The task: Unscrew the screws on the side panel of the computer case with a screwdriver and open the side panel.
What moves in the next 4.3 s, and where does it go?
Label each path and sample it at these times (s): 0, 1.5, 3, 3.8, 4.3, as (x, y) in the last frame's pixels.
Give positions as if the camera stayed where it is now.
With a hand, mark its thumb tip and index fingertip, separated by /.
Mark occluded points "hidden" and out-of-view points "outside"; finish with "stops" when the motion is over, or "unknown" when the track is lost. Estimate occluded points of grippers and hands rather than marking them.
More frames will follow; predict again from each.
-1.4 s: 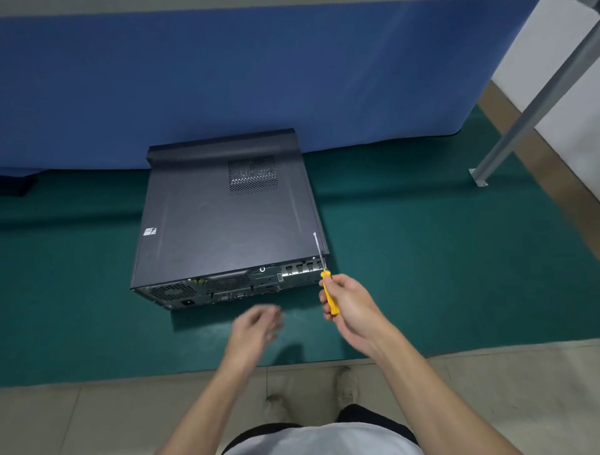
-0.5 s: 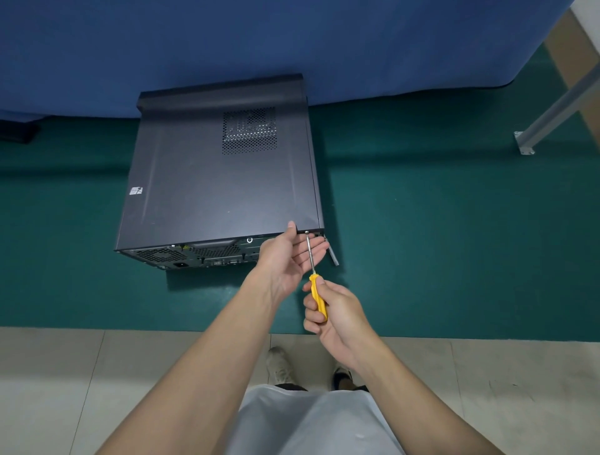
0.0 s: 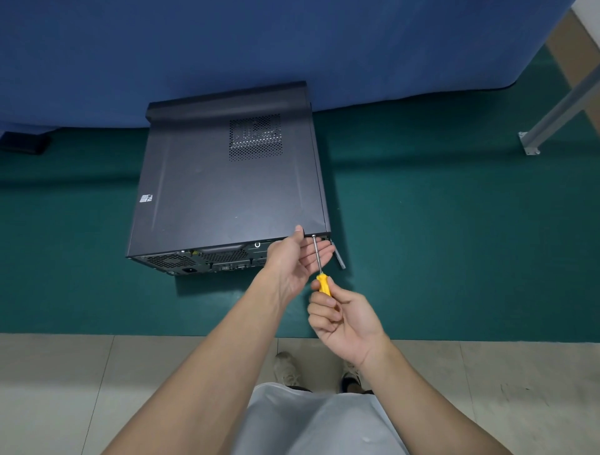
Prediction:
left hand: (303, 229)/(323, 243) (319, 252)/(315, 242) stops
right hand: (321, 279)/(314, 286) (315, 274)/(310, 288) (307, 296)/(313, 287) (310, 303)/(309, 294) (312, 301)/(316, 289)

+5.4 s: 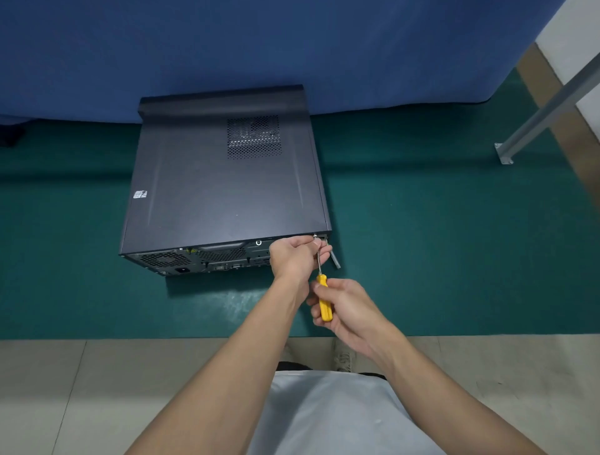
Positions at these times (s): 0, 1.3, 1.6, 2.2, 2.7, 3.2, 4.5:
yellow-handled screwdriver: (322, 279) (334, 280) (392, 249) (399, 205) (365, 172) (355, 168) (315, 284)
small silver screw: (315, 236) (316, 237) (334, 234) hidden hidden hidden (359, 175)
left hand: (318, 246)/(320, 243) (319, 237)/(323, 241) (335, 236)/(335, 237) (347, 204)/(342, 189) (307, 181)/(285, 162) (306, 181)/(284, 164) (287, 230)/(310, 249)
right hand: (311, 291)/(307, 292) (328, 288)/(325, 293) (367, 253)/(382, 268) (382, 208)/(385, 217) (370, 177)/(370, 181) (364, 173)/(364, 174) (314, 276)/(309, 294)

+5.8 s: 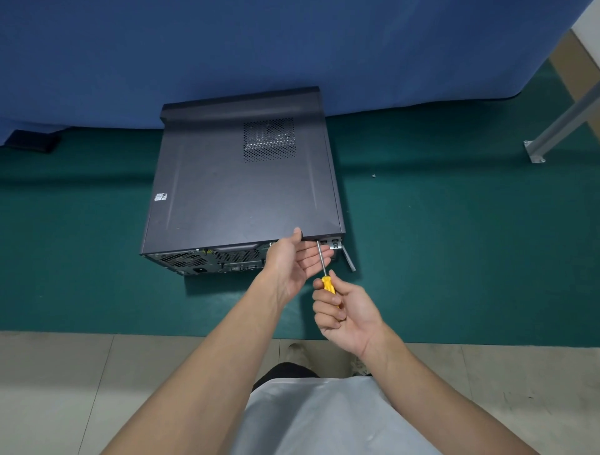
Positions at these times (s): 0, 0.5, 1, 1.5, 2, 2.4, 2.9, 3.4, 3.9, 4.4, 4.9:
left hand: (301, 232)/(320, 247) (302, 232)/(322, 248) (321, 257)/(321, 248) (321, 257)/(322, 247) (321, 257)/(319, 245) (321, 257)/(318, 245) (321, 257)/(319, 245) (320, 258)/(319, 245) (324, 255)/(319, 245) (324, 253)/(319, 247) (321, 243)/(322, 247)
right hand: (325, 271)/(319, 285) (323, 271)/(315, 295) (315, 288)/(305, 293) (312, 296)/(305, 297) (314, 304)/(305, 300) (311, 300)/(305, 299) (312, 302)/(303, 300) (315, 304)/(308, 299) (312, 305)/(312, 297) (314, 303)/(318, 294) (311, 299)/(322, 294)

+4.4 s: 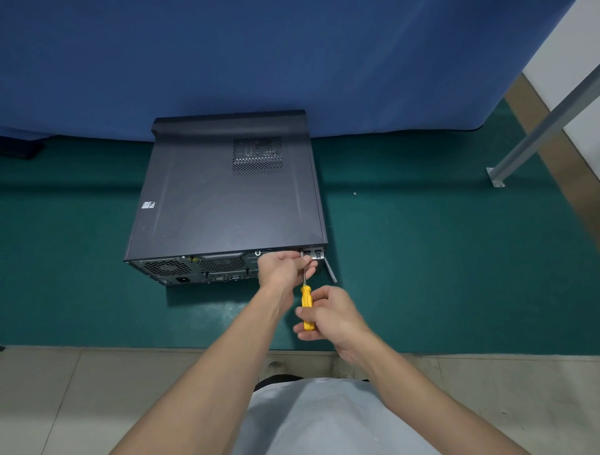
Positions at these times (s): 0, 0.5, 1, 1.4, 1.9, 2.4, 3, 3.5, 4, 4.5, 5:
yellow-handled screwdriver: (306, 290) (306, 290) (315, 289) (367, 280) (374, 243) (377, 199) (367, 186) (340, 187) (248, 240) (183, 297) (184, 300)
small silver screw: (302, 252) (303, 251) (305, 252) (311, 253) (352, 246) hidden hidden hidden (347, 193) stops
left hand: (307, 263)/(303, 257) (304, 253)/(305, 257) (306, 255)/(308, 257) (309, 256)/(311, 256) (346, 246)/(349, 251) (297, 193)/(274, 179) (297, 193)/(274, 182) (285, 197)/(277, 184) (200, 235)/(199, 227) (170, 247)/(175, 274) (175, 247)/(193, 264)
right hand: (297, 310)/(301, 301) (294, 306)/(305, 301) (311, 290)/(318, 292) (350, 285)/(356, 285) (353, 245)/(355, 251) (369, 204)/(371, 207) (366, 192)/(367, 190) (336, 190)/(336, 192) (244, 240)/(236, 246) (181, 293)/(172, 310) (186, 292)/(173, 308)

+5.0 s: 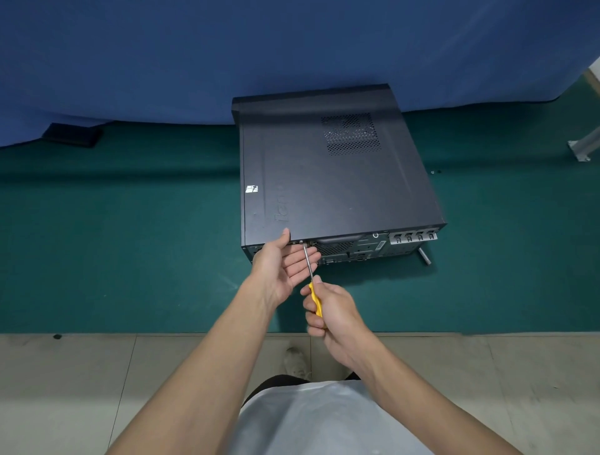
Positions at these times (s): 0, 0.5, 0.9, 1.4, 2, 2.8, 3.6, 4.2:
yellow-handled screwdriver: (313, 284) (312, 283) (308, 283) (303, 281) (304, 284) (306, 284) (306, 271) (304, 282)
left hand: (293, 231)/(309, 248) (293, 231)/(307, 247) (293, 231)/(305, 247) (294, 231)/(306, 247) (307, 250)/(307, 249) (308, 244)/(307, 250) (294, 231)/(303, 251) (295, 234)/(298, 251)
right hand: (313, 276)/(304, 292) (313, 277)/(305, 293) (308, 277)/(300, 290) (309, 271)/(296, 291) (310, 267)/(292, 285) (300, 279)/(297, 294) (308, 275)/(301, 287) (299, 274)/(296, 284)

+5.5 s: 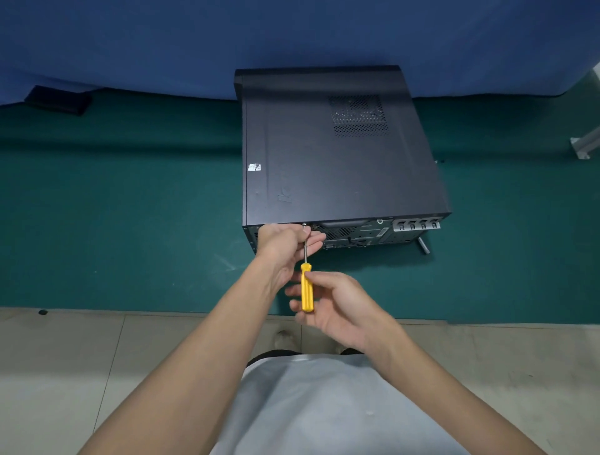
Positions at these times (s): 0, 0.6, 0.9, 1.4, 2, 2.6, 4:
yellow-handled screwdriver: (306, 268) (311, 269) (309, 269) (312, 270) (309, 269) (315, 270) (392, 250)
small silver screw: (305, 224) (305, 225) (306, 227) (306, 226) (305, 225) (306, 226) (333, 226)
left hand: (307, 235)/(308, 232) (309, 236)/(306, 232) (304, 235)/(307, 230) (307, 238)/(308, 230) (309, 235)/(305, 229) (306, 234)/(307, 230) (335, 227)/(331, 226)
right hand: (299, 274)/(290, 278) (302, 290)/(300, 287) (297, 287)/(288, 284) (303, 290)/(298, 288) (296, 294)/(302, 284) (305, 283)/(301, 281) (369, 250)/(370, 258)

